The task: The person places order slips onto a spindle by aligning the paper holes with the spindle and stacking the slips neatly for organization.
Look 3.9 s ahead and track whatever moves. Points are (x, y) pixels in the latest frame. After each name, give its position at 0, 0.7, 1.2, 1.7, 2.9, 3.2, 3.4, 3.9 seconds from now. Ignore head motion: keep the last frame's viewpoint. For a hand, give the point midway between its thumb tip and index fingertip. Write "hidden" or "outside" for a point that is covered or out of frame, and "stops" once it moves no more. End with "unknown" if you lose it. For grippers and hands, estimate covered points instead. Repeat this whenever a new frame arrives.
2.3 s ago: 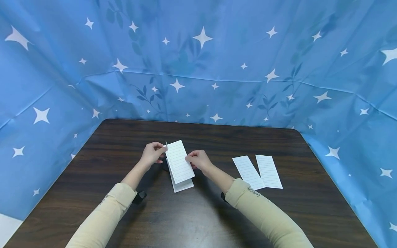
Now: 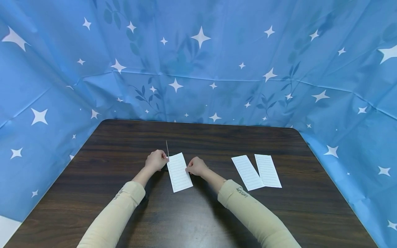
right hand: (190, 173) (191, 172) (190, 170) (193, 168) (229, 165) (239, 165) (245, 165) (253, 167)

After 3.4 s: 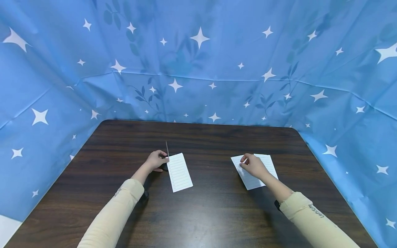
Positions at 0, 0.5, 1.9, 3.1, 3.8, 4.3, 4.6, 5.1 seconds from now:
white lined order slip: (246, 173) (246, 173) (246, 172) (237, 170) (221, 171) (211, 169) (204, 168) (192, 162)
left hand: (170, 158) (170, 158) (169, 159) (170, 158) (169, 158) (166, 157) (167, 158) (161, 150)
right hand: (245, 165) (252, 166) (248, 167) (239, 164) (222, 163) (210, 161) (204, 159) (192, 154)

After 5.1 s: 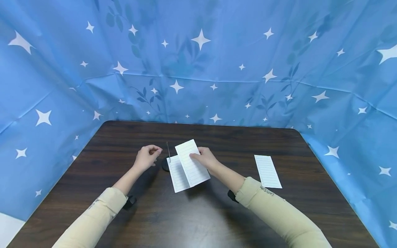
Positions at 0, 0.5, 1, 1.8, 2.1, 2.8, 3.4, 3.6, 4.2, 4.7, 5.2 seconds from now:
white lined order slip: (192, 163) (184, 155) (179, 151) (178, 152) (178, 153) (178, 153) (180, 154) (180, 157) (179, 161) (179, 163) (180, 167)
left hand: (163, 151) (165, 142) (167, 140) (169, 141) (169, 142) (169, 140) (169, 141) (169, 144) (169, 147) (169, 149) (169, 153)
right hand: (193, 154) (185, 147) (180, 144) (179, 145) (179, 145) (180, 146) (181, 146) (181, 149) (186, 158) (189, 162) (189, 165)

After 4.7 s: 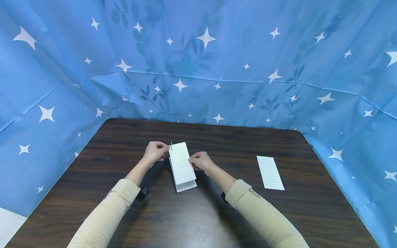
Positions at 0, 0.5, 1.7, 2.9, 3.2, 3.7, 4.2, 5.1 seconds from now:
white lined order slip: (182, 163) (182, 166) (183, 171) stops
left hand: (172, 148) (171, 152) (172, 158) stops
right hand: (192, 161) (192, 164) (193, 169) (197, 170) (196, 169) (195, 168) (194, 168) (202, 170)

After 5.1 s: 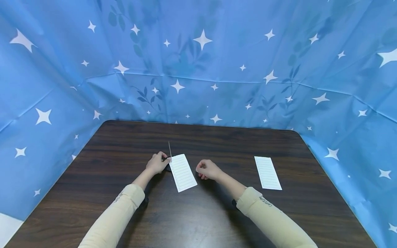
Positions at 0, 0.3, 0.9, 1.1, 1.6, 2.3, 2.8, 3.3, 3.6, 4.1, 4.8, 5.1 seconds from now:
white lined order slip: (267, 173) (267, 173) (267, 173) (267, 173) (267, 173) (267, 173) (267, 173) (267, 173) (268, 173) (267, 172) (264, 170) (260, 167)
right hand: (200, 171) (206, 171) (221, 171) (228, 170) (245, 169) (263, 168) (270, 163) (271, 164) (271, 166) (270, 167) (270, 161) (266, 159)

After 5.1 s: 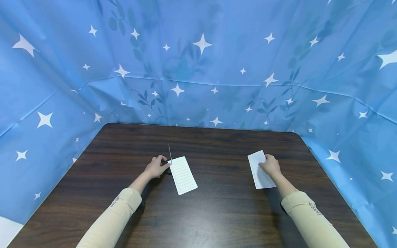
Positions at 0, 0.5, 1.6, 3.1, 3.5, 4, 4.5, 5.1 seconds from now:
white lined order slip: (261, 169) (256, 167) (230, 165) (199, 161) (190, 159) (183, 155) stops
left hand: (170, 163) (170, 163) (170, 162) (164, 164) (162, 152) (167, 144) (170, 142) (171, 142)
right hand: (267, 161) (261, 158) (232, 156) (200, 152) (192, 148) (185, 145) stops

